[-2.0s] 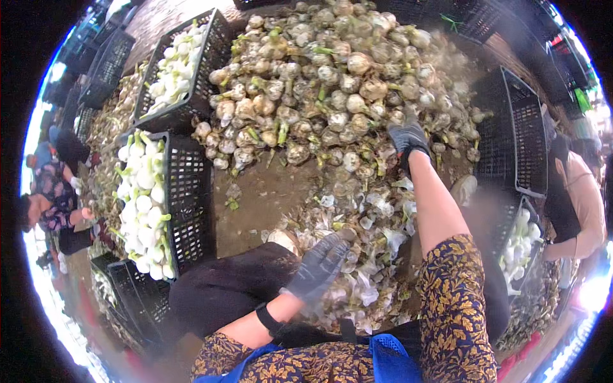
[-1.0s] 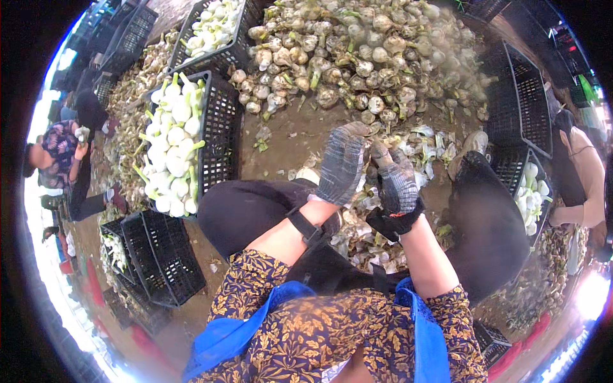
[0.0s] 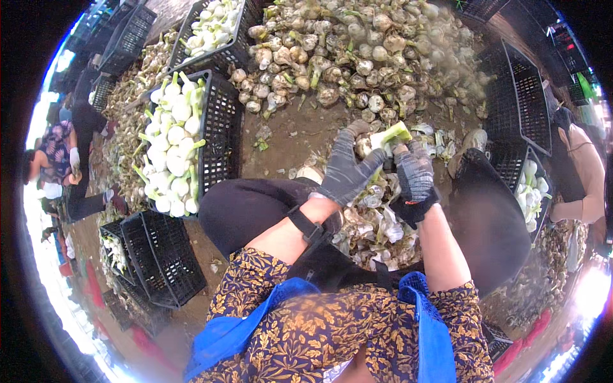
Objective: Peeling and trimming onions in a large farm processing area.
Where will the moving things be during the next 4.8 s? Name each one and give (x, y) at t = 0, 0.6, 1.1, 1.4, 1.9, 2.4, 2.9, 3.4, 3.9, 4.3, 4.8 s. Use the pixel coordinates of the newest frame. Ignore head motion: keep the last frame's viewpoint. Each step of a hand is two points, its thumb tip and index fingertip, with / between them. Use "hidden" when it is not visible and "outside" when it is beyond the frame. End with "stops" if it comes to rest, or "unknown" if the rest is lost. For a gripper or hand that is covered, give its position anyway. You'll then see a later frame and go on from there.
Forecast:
onion with green stalk: (371, 145) (375, 146) (347, 144) (352, 155) (364, 165) (361, 152) (362, 160) (361, 158) (364, 159) (365, 162) (360, 153)
left hand: (379, 147)/(362, 125) (376, 143)/(373, 138) (336, 123)/(347, 129) (344, 124)/(357, 135) (359, 160)/(365, 134) (356, 131)/(360, 132) (356, 135)/(365, 145) (361, 156)/(357, 130) (360, 135)/(365, 135) (362, 140)/(360, 144) (347, 124)/(359, 133)
right hand: (396, 140)/(389, 140) (397, 141)/(394, 136) (417, 150)/(414, 143) (389, 161)/(387, 165) (376, 167)/(373, 163) (405, 155)/(405, 151) (371, 161)/(371, 159) (368, 166)/(371, 166) (388, 155)/(379, 159) (380, 160)/(377, 158) (389, 163)/(391, 157)

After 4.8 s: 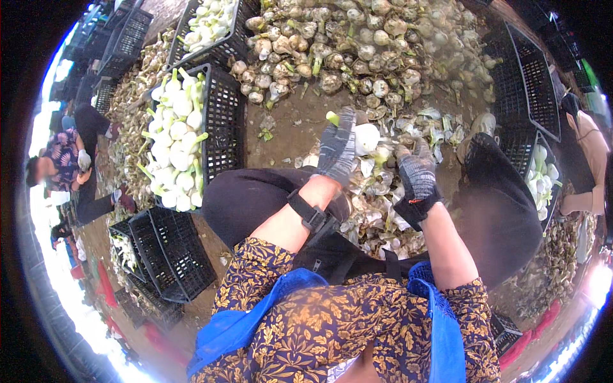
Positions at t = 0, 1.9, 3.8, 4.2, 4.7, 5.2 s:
large onion with green stalk: hidden hidden (366, 132) (365, 134) (355, 129) (385, 133)
left hand: (349, 109)/(362, 118) (377, 138)/(379, 134) (355, 122)/(354, 108) (343, 117)/(347, 106) (329, 108)/(353, 116) (371, 118)/(379, 122)
right hand: (396, 148)/(398, 142) (440, 92)/(446, 83) (390, 136)/(390, 130) (397, 138)/(397, 131) (393, 135)/(394, 132) (414, 124)/(409, 121)

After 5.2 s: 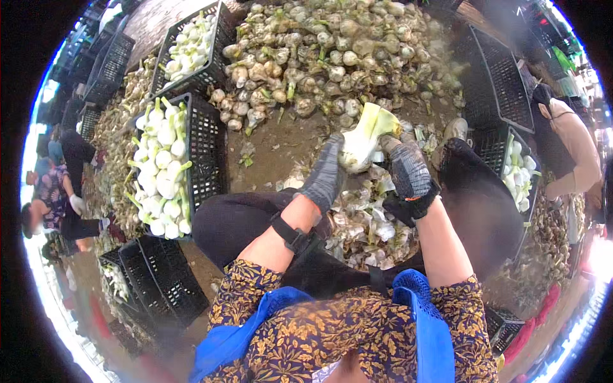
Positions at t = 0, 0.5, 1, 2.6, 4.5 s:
large onion with green stalk: (357, 149) (354, 148) (341, 141) (334, 157) (341, 158)
left hand: (342, 137)/(351, 140) (341, 135)/(351, 134) (320, 128)/(342, 127) (323, 129)/(337, 131) (326, 137)/(338, 142)
right hand: (384, 138)/(379, 136) (384, 146)/(381, 137) (417, 149)/(408, 137) (368, 166)/(369, 156) (368, 159)/(366, 161)

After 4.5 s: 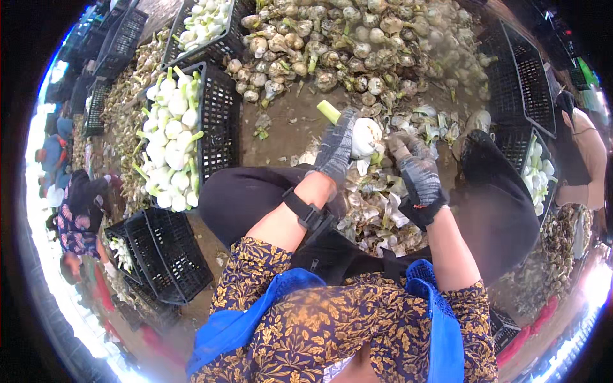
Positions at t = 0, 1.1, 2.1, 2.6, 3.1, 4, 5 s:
large onion with green stalk: (364, 137) (366, 148) (358, 137) (350, 132) (340, 127) hidden hidden
left hand: (350, 113)/(361, 120) (364, 120)/(366, 128) (345, 108)/(356, 114) (329, 106)/(350, 112) (318, 102)/(343, 105) (386, 138)/(390, 127) (384, 106)/(368, 91)
right hand: (393, 140)/(390, 143) (385, 161)/(380, 150) (378, 161)/(382, 143) (381, 172)/(387, 157) (383, 189)/(387, 185) (542, 133)/(535, 130) (410, 103)/(398, 102)

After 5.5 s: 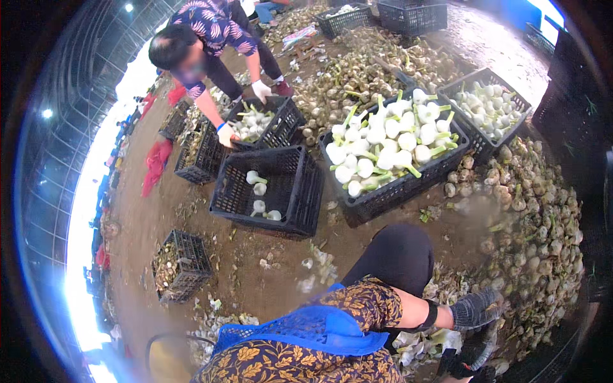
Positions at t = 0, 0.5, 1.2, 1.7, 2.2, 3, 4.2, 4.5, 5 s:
onion with green stalk: (497, 318) (490, 323) (485, 315) (477, 291) (477, 314) (474, 314) (472, 312) (473, 315) (472, 302)
left hand: (494, 317)/(501, 300) (489, 314)/(491, 303) (490, 304)/(492, 304) (486, 279)/(485, 290) (489, 307)/(489, 304) (488, 304)/(500, 293) (486, 300)/(485, 300) (489, 301)/(480, 305) (487, 284)/(484, 289)
right hand: (489, 325)/(494, 316) (487, 326)/(488, 322) (493, 328)/(494, 322) (501, 352)/(504, 341) (485, 321)/(476, 318) (478, 325)/(482, 320) (475, 323)/(474, 320) (482, 325)/(475, 320) (488, 334)/(490, 330)

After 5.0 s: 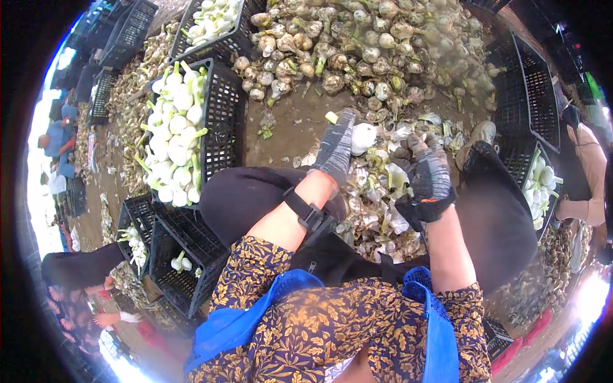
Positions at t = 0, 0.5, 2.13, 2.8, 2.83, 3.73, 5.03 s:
left hand: (349, 111)/(357, 115) (355, 113)/(363, 122) (362, 119)/(369, 121) (372, 143)/(377, 140) (372, 145)/(376, 142) (367, 120)/(370, 109) (366, 126)/(374, 117)
right hand: (413, 140)/(412, 134) (385, 153)/(390, 143) (541, 255)/(537, 260) (421, 83)/(423, 71) (418, 81)/(418, 68) (380, 138)/(392, 126) (394, 136)/(392, 130)

